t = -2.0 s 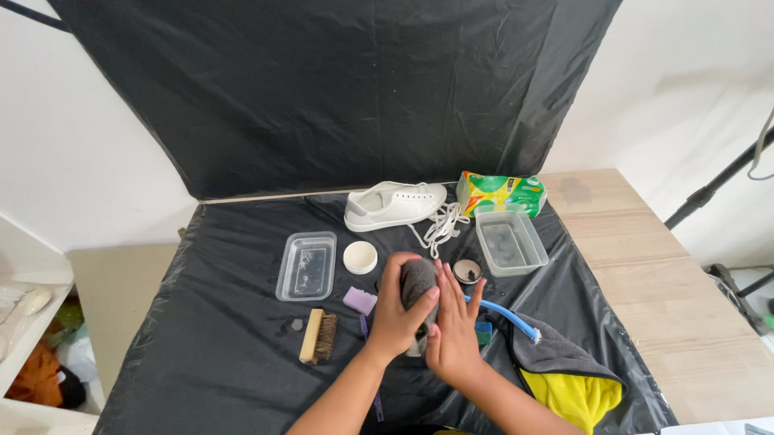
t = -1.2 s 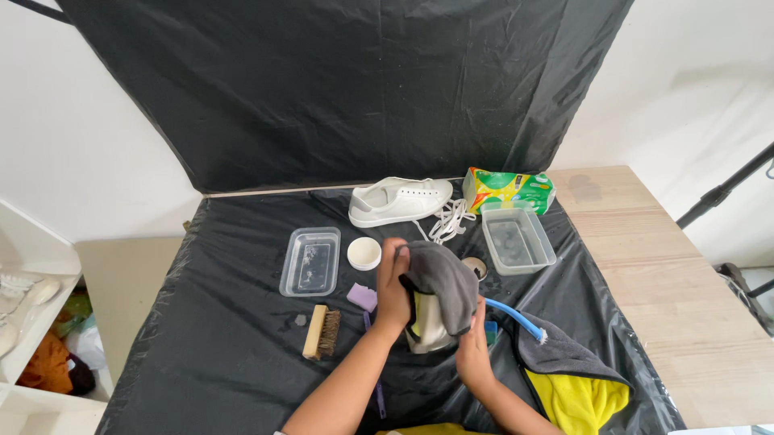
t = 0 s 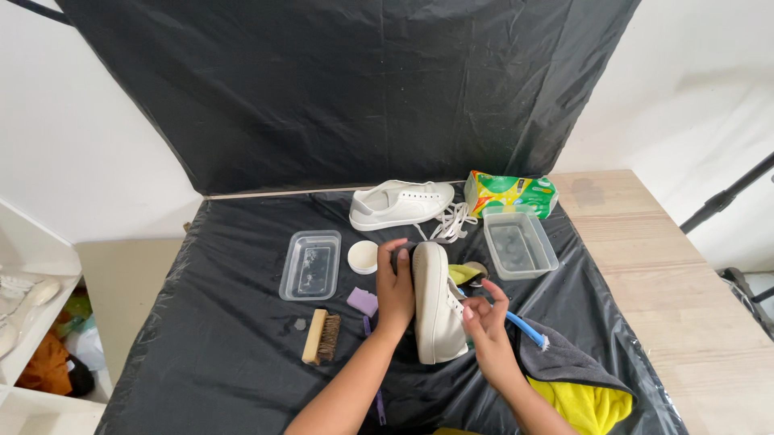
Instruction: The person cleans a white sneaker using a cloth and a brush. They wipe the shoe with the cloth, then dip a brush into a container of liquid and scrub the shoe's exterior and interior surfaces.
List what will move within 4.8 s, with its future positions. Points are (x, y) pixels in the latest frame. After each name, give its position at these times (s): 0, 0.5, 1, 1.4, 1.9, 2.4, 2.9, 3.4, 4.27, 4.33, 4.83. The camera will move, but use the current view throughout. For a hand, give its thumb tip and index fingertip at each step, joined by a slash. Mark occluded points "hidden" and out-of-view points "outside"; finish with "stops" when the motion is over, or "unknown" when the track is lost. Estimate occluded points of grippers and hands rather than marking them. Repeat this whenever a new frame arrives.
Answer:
white sneaker: (438, 306) (444, 320) (445, 345) (446, 338) (439, 332) (439, 323) (431, 314) (437, 339) (439, 331) (438, 329) (441, 314)
gray and yellow cloth: (464, 274) (417, 281) (471, 282) (475, 274) (441, 271) (442, 256) (430, 246) (452, 278) (417, 254) (415, 264) (416, 261)
left hand: (402, 257)/(407, 250) (404, 262)/(406, 256) (486, 284)/(486, 261) (467, 283)/(451, 238) (400, 253)/(402, 244) (455, 281)/(441, 240) (443, 325)/(381, 272) (449, 317)/(454, 295) (450, 323)/(431, 277) (450, 329)/(434, 282) (448, 335)/(412, 276)
right hand: (471, 316)/(481, 291) (427, 307)/(435, 265) (461, 274)/(458, 239) (476, 282)/(476, 251) (471, 261)/(461, 239) (484, 262)/(465, 247) (458, 243)/(454, 231) (475, 308)/(439, 299) (437, 294)/(424, 290) (435, 309)/(421, 306) (467, 280)/(456, 266)

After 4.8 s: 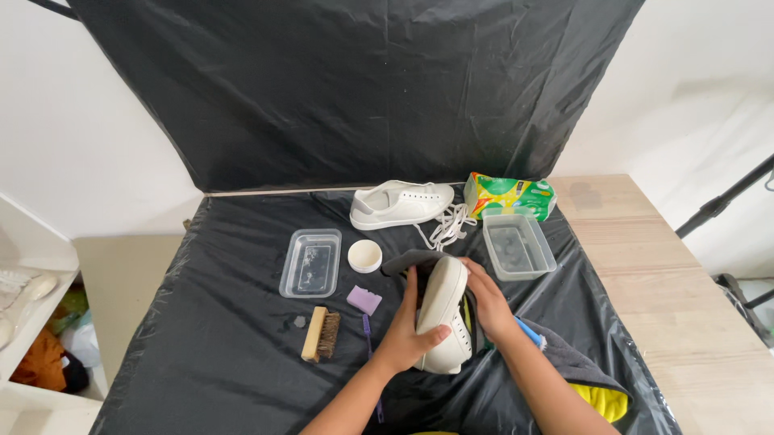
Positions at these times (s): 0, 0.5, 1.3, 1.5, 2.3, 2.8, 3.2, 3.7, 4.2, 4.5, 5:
white sneaker: (443, 314) (442, 274) (452, 331) (446, 322) (443, 360) (440, 308) (432, 343) (442, 287) (439, 282) (440, 271) (435, 346)
gray and yellow cloth: (417, 262) (429, 326) (473, 294) (476, 294) (425, 317) (437, 390) (411, 284) (425, 349) (433, 328) (428, 317) (432, 290)
left hand: (449, 335)/(414, 276) (450, 320)/(404, 261) (461, 363)/(445, 294) (444, 344)/(429, 281) (399, 273)/(431, 252) (441, 268)/(459, 254) (446, 249)/(465, 244) (434, 235)/(452, 229) (436, 233)/(453, 225) (437, 233)/(454, 225) (447, 235)/(463, 227)
right hand: (468, 281)/(457, 268) (476, 305)/(451, 311) (458, 279)/(438, 273) (477, 268)/(463, 267) (438, 316)/(437, 310) (446, 366)/(444, 358) (438, 293)/(435, 286) (421, 372)/(406, 362) (424, 361)/(412, 352) (424, 352)/(416, 344) (423, 320)/(426, 308)

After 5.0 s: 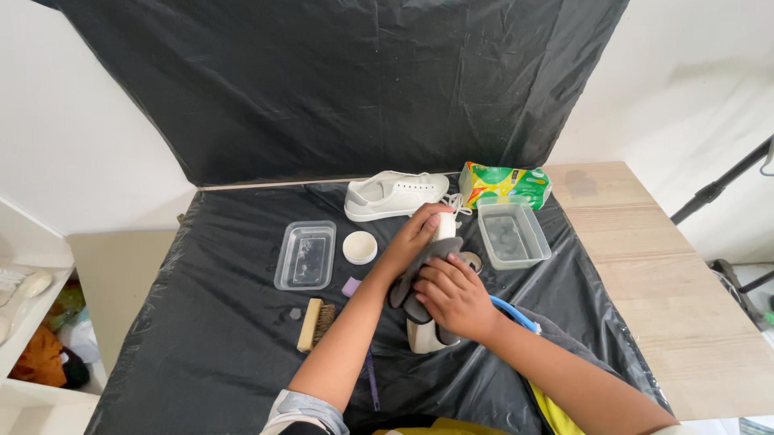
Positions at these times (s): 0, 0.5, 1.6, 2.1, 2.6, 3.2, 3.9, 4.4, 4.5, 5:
white sneaker: (426, 331) (432, 273) (416, 307) (430, 286) (420, 306) (380, 275) (373, 283) (384, 286) (415, 301) (396, 307)
gray and yellow cloth: (423, 275) (430, 318) (436, 254) (445, 256) (457, 299) (439, 328) (443, 337) (440, 334) (450, 317) (434, 354)
left hand: (437, 220)/(454, 212) (431, 224)/(448, 219) (431, 260)/(412, 201) (450, 295)/(417, 265) (427, 308)/(407, 283) (341, 236)/(348, 222) (315, 228)/(353, 210) (339, 233)/(365, 214) (371, 253)/(388, 228) (362, 246)/(391, 240)
right hand: (413, 305)/(417, 293) (427, 348)/(411, 343) (448, 230)/(437, 232) (453, 226)/(445, 232) (439, 262)/(430, 259) (434, 310)/(428, 288) (453, 324)/(423, 308) (448, 325)/(432, 315) (444, 322)/(434, 296) (433, 351)/(430, 318)

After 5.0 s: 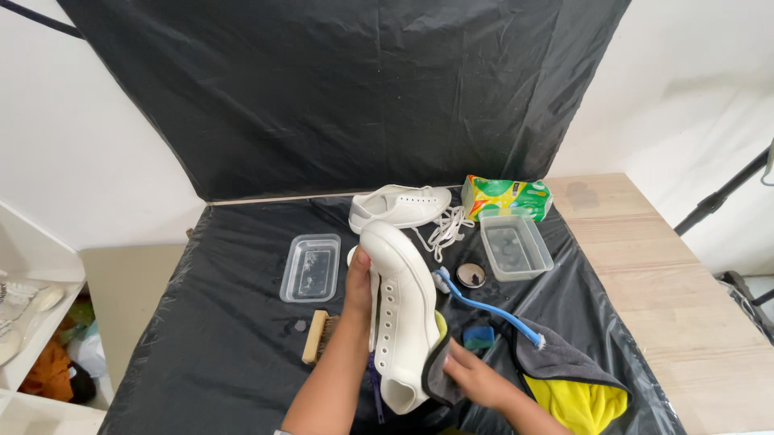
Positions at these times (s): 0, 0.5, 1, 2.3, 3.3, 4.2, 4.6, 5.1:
white sneaker: (402, 314) (430, 327) (417, 315) (403, 246) (365, 217) (380, 241) (414, 278) (424, 294)
gray and yellow cloth: (440, 362) (468, 324) (446, 351) (443, 343) (431, 353) (428, 358) (440, 373) (440, 373)
left hand: (368, 254)/(396, 248) (407, 269)/(424, 260) (393, 253)/(409, 238) (404, 272)/(353, 246) (369, 266)/(339, 221) (358, 276)/(371, 236) (378, 276)/(409, 267) (395, 282)/(397, 276)
right hand: (439, 359)/(435, 327) (454, 291)/(445, 273) (451, 333)/(437, 317) (461, 313)/(449, 303) (436, 370)/(421, 354) (440, 365)/(442, 345) (466, 314)/(463, 283) (455, 321)/(457, 284)

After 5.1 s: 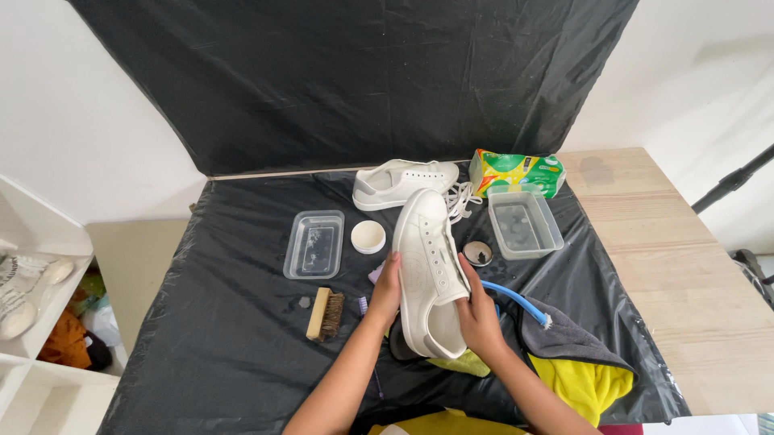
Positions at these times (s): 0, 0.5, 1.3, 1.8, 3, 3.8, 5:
white sneaker: (429, 272) (455, 252) (424, 261) (429, 250) (427, 245) (419, 244) (421, 246)
wooden bristle brush: (324, 314) (324, 314) (324, 314) (320, 317) (296, 255) (309, 246) (301, 216)
left hand: (400, 259)/(402, 253) (447, 328)/(458, 309) (409, 275)/(427, 259) (408, 288)/(422, 283) (415, 283)/(419, 289) (402, 275)/(413, 280) (399, 275)/(413, 286)
right hand: (460, 299)/(463, 262) (477, 286)/(493, 257) (451, 319)/(447, 264) (322, 311)/(297, 311) (304, 268)/(304, 261) (307, 262)/(314, 243) (302, 240)/(312, 217)

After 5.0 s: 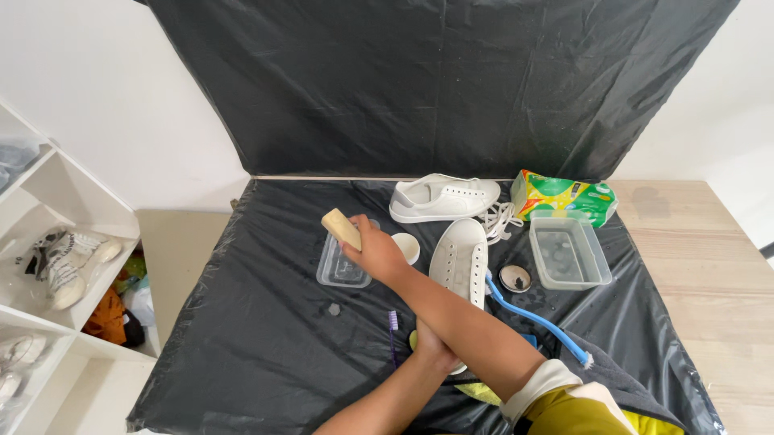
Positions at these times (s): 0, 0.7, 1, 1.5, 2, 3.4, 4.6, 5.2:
white sneaker: (460, 271) (462, 269) (463, 271) (467, 274) (454, 315) (456, 311) (463, 295) (446, 306)
wooden bristle brush: (342, 230) (342, 237) (346, 230) (344, 233) (532, 297) (494, 322) (462, 332) (478, 303)
left hand: (434, 298)/(448, 311) (440, 300)/(448, 317) (439, 302)/(450, 314) (450, 312)/(456, 323) (484, 350)/(488, 336) (418, 349)/(478, 315) (419, 326)/(482, 298) (434, 344)/(466, 297)
right hand: (341, 253)/(352, 231) (343, 255)/(354, 233) (342, 255)/(355, 225) (351, 253)/(354, 229) (543, 322)/(534, 293) (492, 351)/(505, 316) (471, 346)/(485, 308) (489, 326)/(506, 294)

